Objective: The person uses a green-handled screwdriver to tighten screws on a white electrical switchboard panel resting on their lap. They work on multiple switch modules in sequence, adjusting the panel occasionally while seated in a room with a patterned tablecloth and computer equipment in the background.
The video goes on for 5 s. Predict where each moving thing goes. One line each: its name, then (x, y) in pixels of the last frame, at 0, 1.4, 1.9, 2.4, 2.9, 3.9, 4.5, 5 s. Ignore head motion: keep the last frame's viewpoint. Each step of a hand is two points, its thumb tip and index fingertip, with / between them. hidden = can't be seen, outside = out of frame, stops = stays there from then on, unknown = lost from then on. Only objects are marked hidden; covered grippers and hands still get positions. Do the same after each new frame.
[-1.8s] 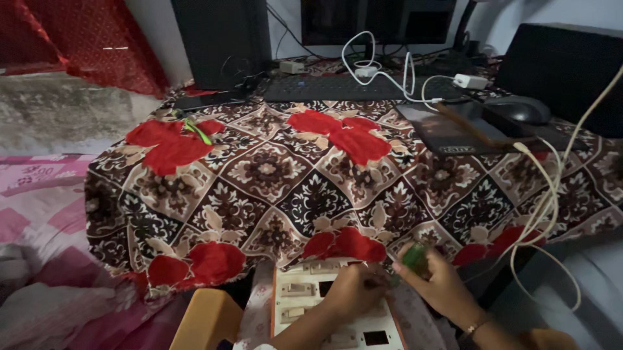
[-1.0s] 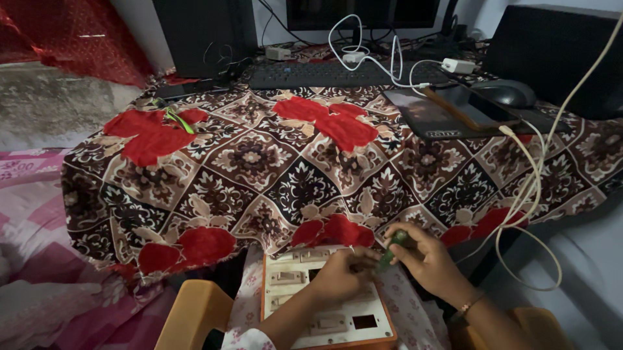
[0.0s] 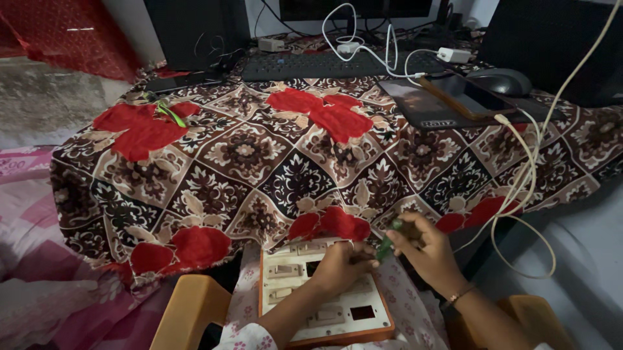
right hand: (392, 237)/(394, 225) (391, 244)/(387, 230) (388, 246)/(383, 233) (392, 240)/(387, 232) (395, 240)/(390, 234) (397, 241)/(393, 236) (392, 240)/(389, 241) (399, 239)/(394, 237)

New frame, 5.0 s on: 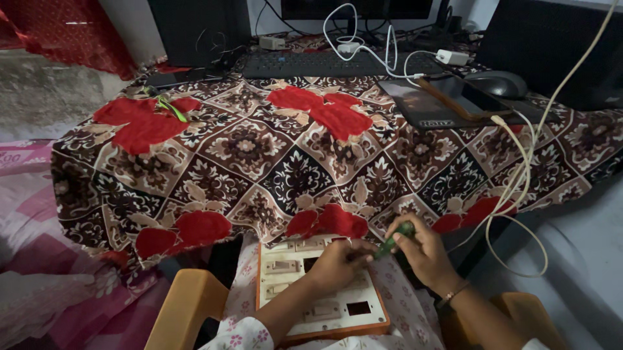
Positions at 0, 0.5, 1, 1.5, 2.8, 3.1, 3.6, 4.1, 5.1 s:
left hand: (372, 260)/(378, 254) (373, 262)/(379, 256) (373, 262)/(377, 255) (373, 262)/(378, 254) (373, 266)/(375, 258) (372, 267)/(372, 258) (367, 269)/(374, 253) (367, 272)/(366, 260) (360, 272)/(368, 261)
right hand: (396, 235)/(392, 233) (396, 234)/(392, 234) (397, 235)/(393, 233) (396, 235)/(391, 234) (384, 236)/(387, 233) (382, 240)/(384, 229) (394, 229)/(399, 225) stops

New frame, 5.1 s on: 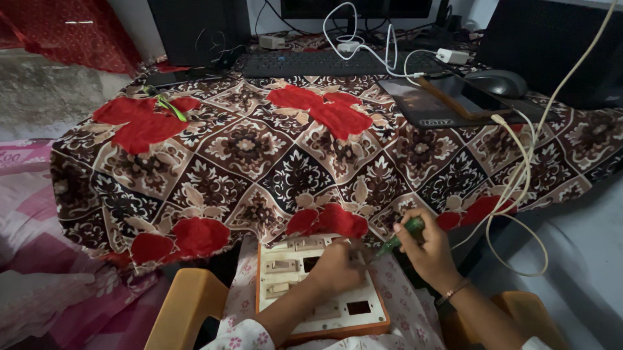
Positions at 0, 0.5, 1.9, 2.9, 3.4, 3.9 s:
left hand: (361, 272)/(369, 261) (335, 249)/(352, 236) (344, 243)/(354, 242) (348, 243)/(356, 242) (349, 244)/(357, 243) (356, 249)/(364, 244)
right hand: (397, 229)/(403, 221) (392, 232)/(400, 226) (392, 233)/(396, 225) (392, 232)/(396, 223) (391, 232)/(397, 226) (412, 216)/(416, 214)

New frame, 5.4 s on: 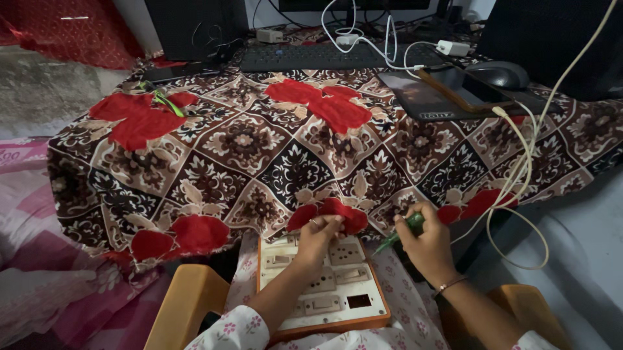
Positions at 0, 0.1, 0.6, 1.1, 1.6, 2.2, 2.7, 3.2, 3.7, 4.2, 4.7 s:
left hand: (338, 218)/(342, 223) (338, 219)/(343, 222) (342, 219)/(347, 224) (343, 222)/(347, 226) (351, 229)/(353, 233) (357, 238)/(359, 239) (371, 258)/(374, 250) (367, 262)/(375, 251) stops
right hand: (396, 218)/(407, 216) (396, 218)/(408, 215) (393, 216)/(404, 219) (394, 216)/(406, 219) (396, 216)/(407, 222) (395, 217)/(407, 220) (392, 219)/(404, 222) (389, 225)/(397, 221) stops

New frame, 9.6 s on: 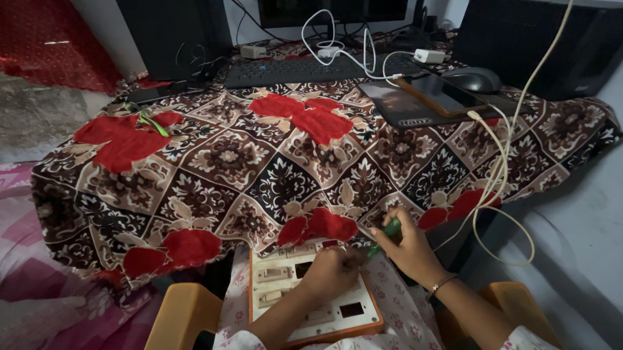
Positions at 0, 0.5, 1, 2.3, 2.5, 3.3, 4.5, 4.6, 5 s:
left hand: (353, 272)/(363, 261) (327, 237)/(335, 227) (324, 238)/(333, 230) (313, 232)/(323, 227) (314, 232)/(324, 228) (343, 247)/(349, 237) (352, 261)/(360, 253) (349, 266)/(357, 256) (352, 271)/(354, 270)
right hand: (374, 230)/(388, 224) (374, 232)/(389, 227) (376, 234)/(389, 226) (377, 234)/(389, 225) (376, 235)/(388, 225) (377, 234)/(390, 219) (376, 235)/(385, 217) (385, 229)/(396, 212) (382, 229)/(393, 211)

